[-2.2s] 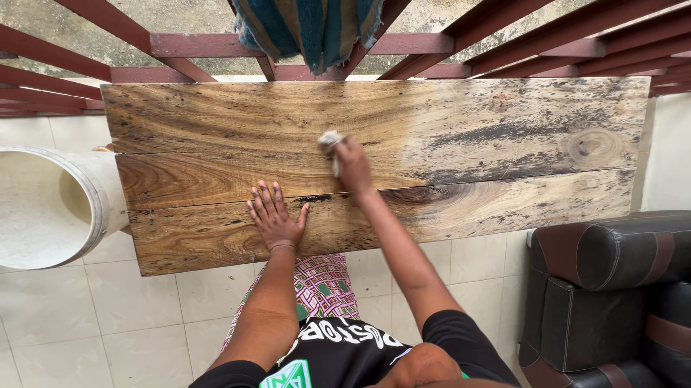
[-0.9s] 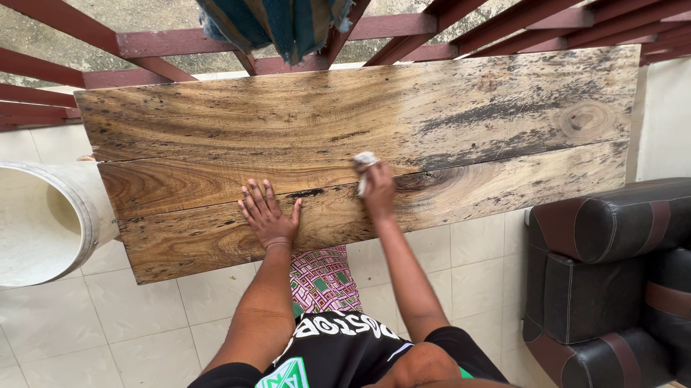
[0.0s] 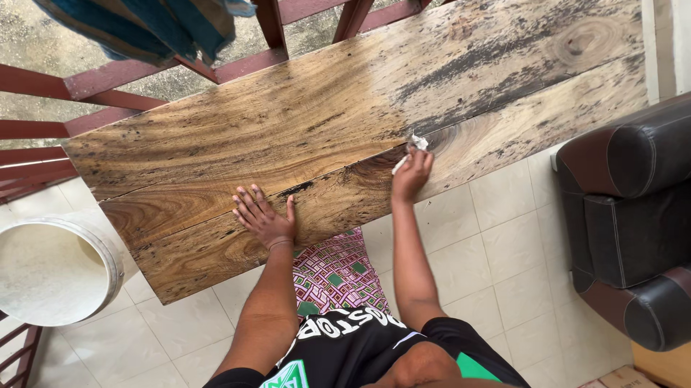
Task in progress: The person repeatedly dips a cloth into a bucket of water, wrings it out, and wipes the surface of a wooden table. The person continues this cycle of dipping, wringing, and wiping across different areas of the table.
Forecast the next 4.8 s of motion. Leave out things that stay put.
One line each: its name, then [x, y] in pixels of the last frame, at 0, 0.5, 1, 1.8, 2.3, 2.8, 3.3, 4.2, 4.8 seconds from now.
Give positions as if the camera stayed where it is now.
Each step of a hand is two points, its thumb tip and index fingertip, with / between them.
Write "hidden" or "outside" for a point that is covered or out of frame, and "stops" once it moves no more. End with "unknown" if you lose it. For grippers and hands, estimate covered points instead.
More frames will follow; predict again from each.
small off-white cloth: [416, 145] [389, 152] [365, 190] [431, 166] [441, 188] [386, 190] [402, 187] [389, 165] [397, 188]
left hand: [288, 197]/[251, 186] [286, 196]/[246, 186] [279, 199]/[240, 188] [276, 199]/[236, 188] [276, 197]/[236, 184] [275, 196]/[235, 182] [280, 195]/[240, 184] [294, 197]/[260, 186] [296, 196]/[265, 183]
right hand: [409, 155]/[405, 154] [390, 162]/[386, 158] [369, 195]/[366, 196] [422, 179]/[419, 174] [432, 200]/[430, 196] [386, 199]/[385, 197] [402, 192]/[401, 191] [391, 175]/[389, 173] [399, 195]/[399, 191]

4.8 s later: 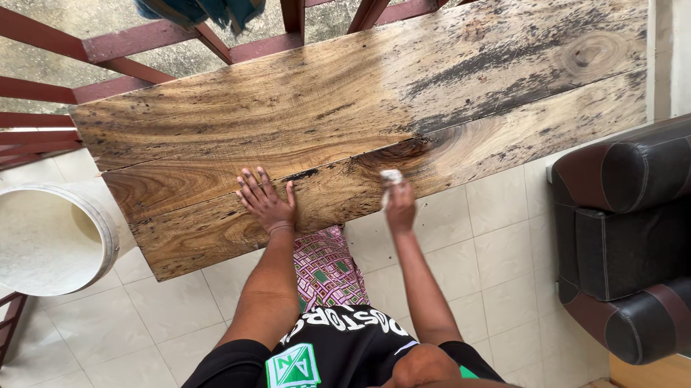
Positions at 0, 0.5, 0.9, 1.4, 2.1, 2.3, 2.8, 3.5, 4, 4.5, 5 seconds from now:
small off-white cloth: [390, 179] [316, 213] [368, 176] [349, 178] [317, 165] [243, 187] [194, 207] [121, 190] [128, 222] [158, 236] [106, 137]
left hand: [287, 180]/[257, 166] [289, 175]/[258, 161] [292, 174]/[258, 157] [210, 263]/[160, 224] [169, 270]/[164, 232] [168, 268]/[166, 232] [166, 266]/[155, 229] [160, 265]/[146, 251] [148, 264]/[136, 253] [135, 249]/[137, 246] [186, 224]/[147, 206]
right hand: [391, 185]/[392, 182] [319, 224]/[318, 220] [359, 187]/[358, 179] [346, 186]/[346, 181] [311, 173]/[308, 168] [245, 197]/[244, 193] [200, 215]/[200, 214] [134, 197]/[132, 195] [142, 226]/[133, 225] [170, 243]/[162, 240] [117, 143]/[111, 138]

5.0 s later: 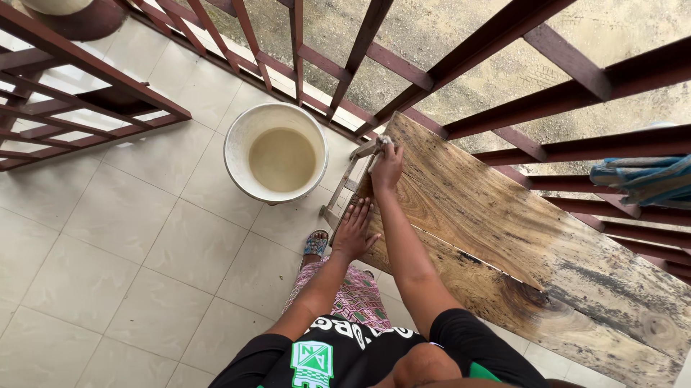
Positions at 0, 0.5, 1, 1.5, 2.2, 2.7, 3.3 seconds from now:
small off-white cloth: [382, 144] [392, 139] [378, 145] [378, 134] [381, 163] [331, 179] [296, 145]
left hand: [379, 235]/[369, 204] [377, 235]/[368, 204] [372, 232]/[362, 202] [371, 231]/[361, 200] [373, 230]/[363, 200] [347, 216]/[345, 207] [261, 183]/[261, 180]
right hand: [385, 153]/[384, 147] [395, 143]/[393, 142] [377, 150]/[376, 146] [377, 146]/[374, 143] [382, 165]/[382, 166] [343, 173]/[340, 167] [296, 164]/[292, 152]

